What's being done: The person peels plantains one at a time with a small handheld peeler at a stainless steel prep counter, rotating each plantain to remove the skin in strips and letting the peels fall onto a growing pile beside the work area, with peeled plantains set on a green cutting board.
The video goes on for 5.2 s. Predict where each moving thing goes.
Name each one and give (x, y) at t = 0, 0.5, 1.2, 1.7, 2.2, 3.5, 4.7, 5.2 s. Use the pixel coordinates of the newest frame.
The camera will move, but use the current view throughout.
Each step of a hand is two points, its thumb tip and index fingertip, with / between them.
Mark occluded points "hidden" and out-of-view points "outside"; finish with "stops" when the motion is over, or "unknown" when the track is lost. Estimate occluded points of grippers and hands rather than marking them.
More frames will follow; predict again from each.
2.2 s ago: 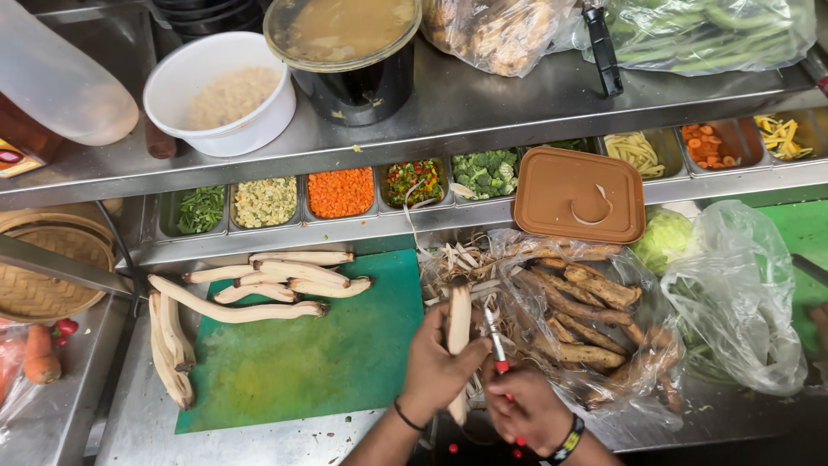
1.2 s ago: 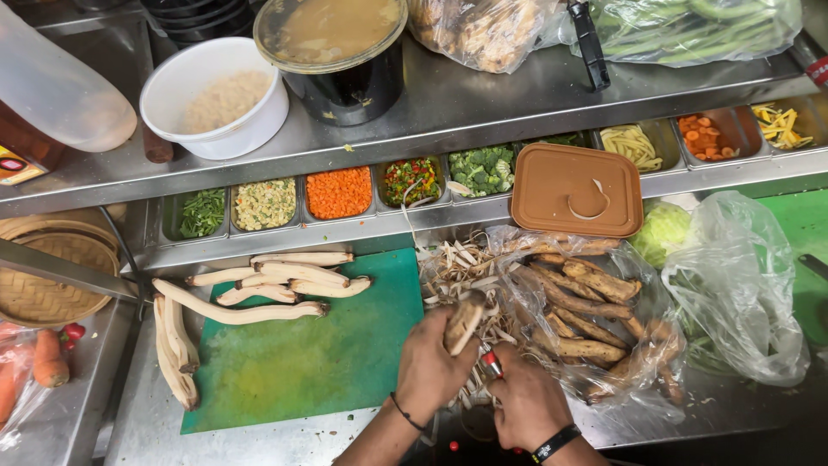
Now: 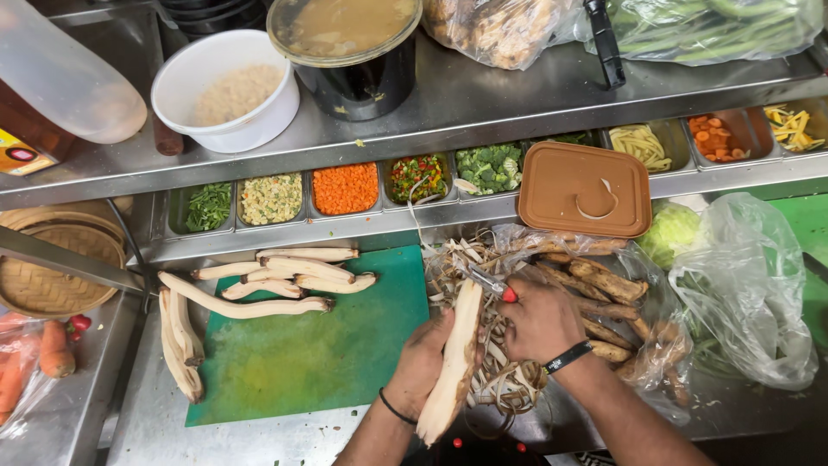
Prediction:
red-handled metal peeler: (494, 286) (455, 425) (461, 378) (489, 289) (467, 386) (495, 283) (512, 312) (474, 321)
short thick plantain: (454, 362) (425, 327) (431, 322) (454, 351) (437, 304) (465, 347) (450, 302) (452, 341)
left hand: (447, 307)/(477, 323) (422, 294)/(433, 307) (418, 283)/(438, 291) (446, 297)/(467, 318) (418, 267)/(437, 275) (455, 290)/(477, 304) (446, 297)/(457, 296) (446, 300)/(460, 306)
right hand: (515, 328)/(506, 311) (500, 436)/(490, 433) (483, 395)/(479, 386) (515, 334)/(507, 321) (492, 414)/(486, 406) (517, 328)/(514, 317) (515, 348)/(508, 337) (497, 362)/(493, 347)

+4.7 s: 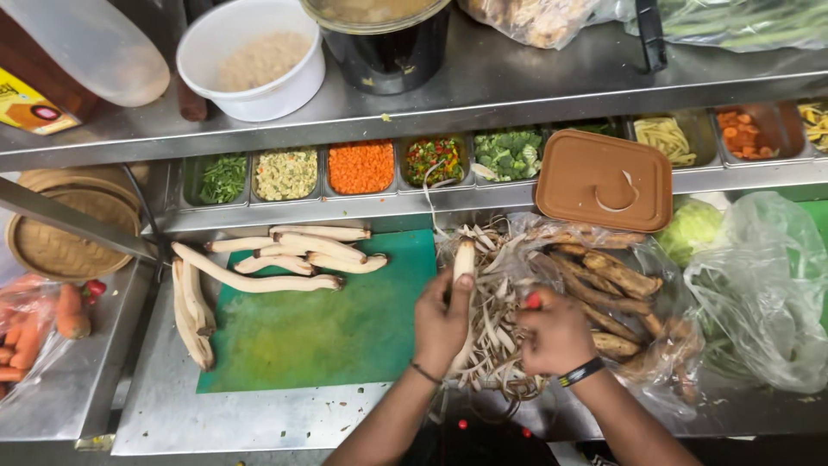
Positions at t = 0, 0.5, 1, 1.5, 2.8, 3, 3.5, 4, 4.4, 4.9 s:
red-handled metal peeler: (524, 302) (485, 308) (487, 310) (490, 373) (490, 348) (495, 339) (497, 318) (483, 291) (464, 405) (459, 404)
short thick plantain: (462, 287) (463, 326) (450, 310) (446, 287) (454, 293) (440, 275) (441, 279) (437, 269) (426, 262) (417, 261)
left hand: (459, 283)/(470, 282) (459, 285)/(473, 292) (437, 254)/(470, 264) (432, 240)/(459, 251) (435, 254)/(452, 257) (423, 243)/(442, 246) (420, 242)/(442, 249) (416, 230)/(442, 243) (415, 236)/(437, 241) (395, 229)/(413, 228)
right hand: (525, 337)/(519, 326) (505, 350)/(502, 335) (511, 351)/(502, 339) (530, 407)/(516, 397) (512, 380)/(504, 377) (518, 367)/(508, 363) (514, 354)/(506, 347) (507, 334)/(501, 323) (507, 397)/(501, 389) (506, 390)/(502, 389)

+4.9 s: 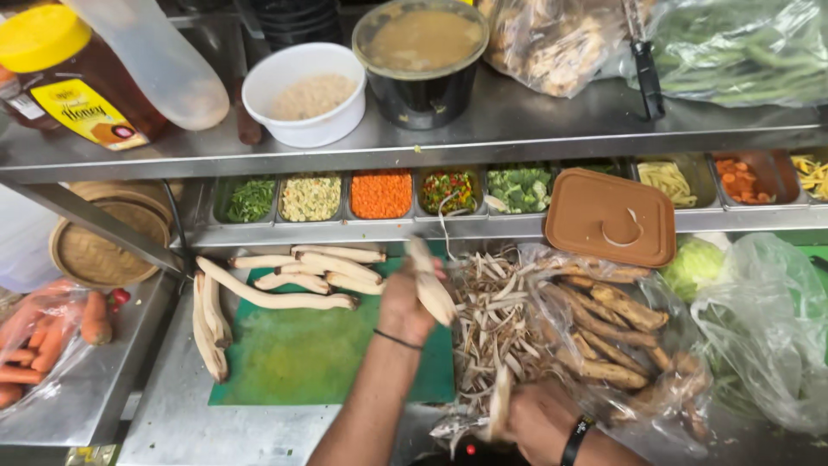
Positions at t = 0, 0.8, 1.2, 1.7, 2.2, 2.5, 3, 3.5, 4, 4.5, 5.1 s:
red-handled metal peeler: (468, 428) (518, 390) (533, 409) (651, 454) outside outside (648, 447) (540, 398) (529, 305) (497, 431) (520, 297)
short thick plantain: (431, 285) (276, 254) stops
long slender plantain: hidden hidden hidden hidden (569, 263) (574, 284) (616, 405) (518, 376) (495, 380) (463, 333) (480, 369)
left hand: (412, 253)/(430, 253) (511, 369)/(501, 335) (489, 338)/(489, 337) (568, 294)/(570, 283) (560, 279)/(555, 256) (557, 308)/(557, 290) (585, 368)/(628, 367) (503, 312)/(538, 326) (491, 315)/(516, 326) (444, 287)/(464, 297) (486, 306)/(508, 320)
right hand: (515, 416)/(511, 415) (524, 438)/(518, 419) (549, 456)/(547, 424) outside outside outside (626, 454)/(610, 426) (528, 418)/(524, 393) (541, 330)/(547, 318) (513, 437)/(513, 431) (538, 343)/(538, 334)

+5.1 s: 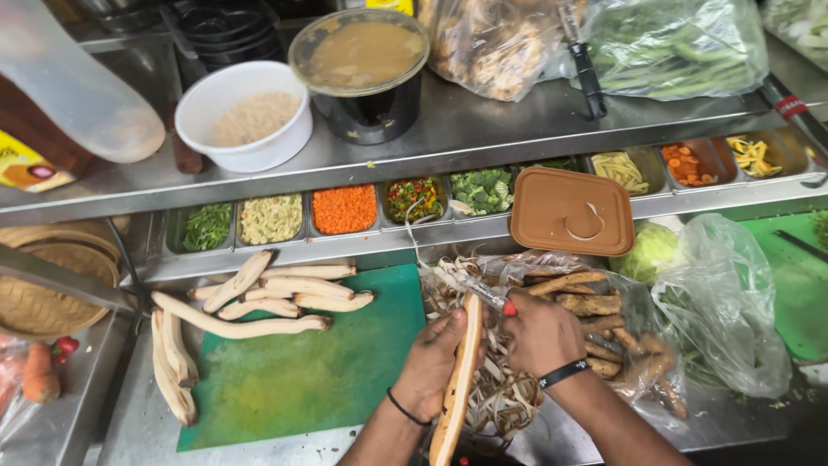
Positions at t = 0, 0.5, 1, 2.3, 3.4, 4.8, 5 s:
red-handled metal peeler: (493, 299) (489, 359) (495, 364) (445, 452) (500, 318) (495, 297) (490, 335)
long slender plantain: (459, 378) (466, 411) (468, 415) (428, 336) (453, 358) (481, 385) (473, 405)
left hand: (459, 314)/(482, 325) (452, 344)/(475, 356) (457, 372)/(482, 380) (414, 288)/(434, 301) (443, 306)/(459, 318) (461, 317)/(485, 324) (456, 331)/(477, 341)
right hand: (514, 343)/(513, 334) (518, 406)/(515, 396) (516, 405)/(511, 396) (468, 450)/(468, 442) (519, 358)/(506, 349) (517, 325)/(520, 318) (514, 376)/(505, 364)

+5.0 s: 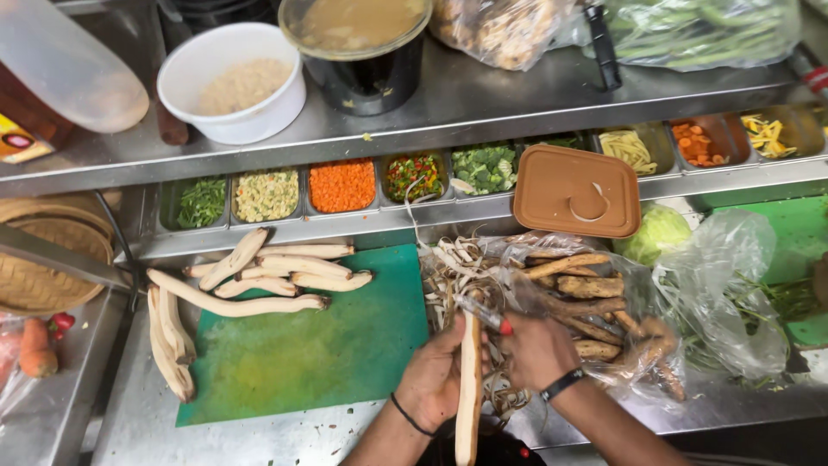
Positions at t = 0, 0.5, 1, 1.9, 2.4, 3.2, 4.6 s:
red-handled metal peeler: (489, 316) (501, 362) (474, 372) (469, 429) (484, 294) (469, 442) (465, 349)
long slender plantain: (470, 386) (449, 362) (452, 384) (445, 357) (453, 371) (424, 347) (443, 383)
left hand: (455, 312)/(475, 323) (428, 297)/(453, 304) (436, 327)/(457, 330) (420, 309)/(443, 316) (441, 321)/(459, 330) (407, 308)/(428, 313) (432, 328)/(455, 331)
right hand: (512, 358)/(503, 345) (516, 397)/(504, 389) (500, 394)/(497, 388) (498, 425)/(496, 420) (509, 337)/(502, 327) (494, 433)/(496, 430) (482, 381)/(476, 371)

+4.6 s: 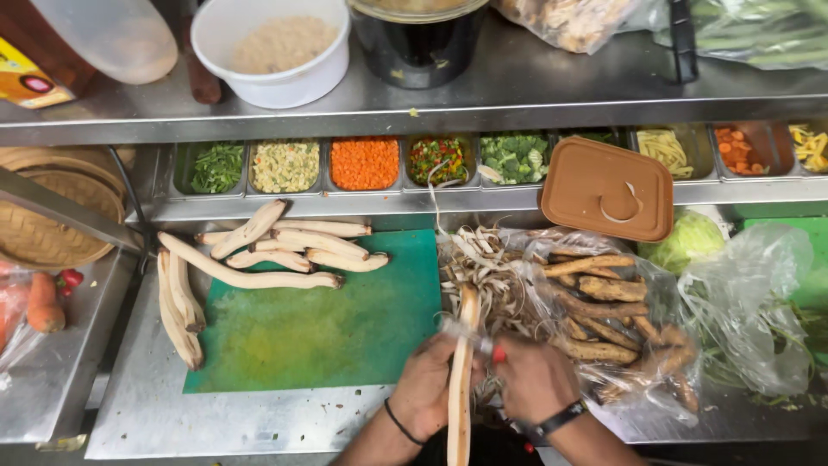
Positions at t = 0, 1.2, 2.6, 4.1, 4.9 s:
red-handled metal peeler: (480, 343) (471, 457) (597, 415) (503, 369) (493, 464)
long slender plantain: (462, 378) (425, 366) (278, 232) stops
long curved tapered plantain: (589, 264) (589, 264) (589, 264) (492, 350) (439, 361)
left hand: (451, 319)/(474, 324) (395, 309)/(413, 311) (525, 330)/(523, 277) (478, 284)/(503, 293) (420, 303)/(448, 311)
right hand: (495, 376)/(490, 366) (477, 450)/(469, 444) (572, 441)/(572, 434) (508, 402)/(505, 382) (511, 459)/(510, 457)

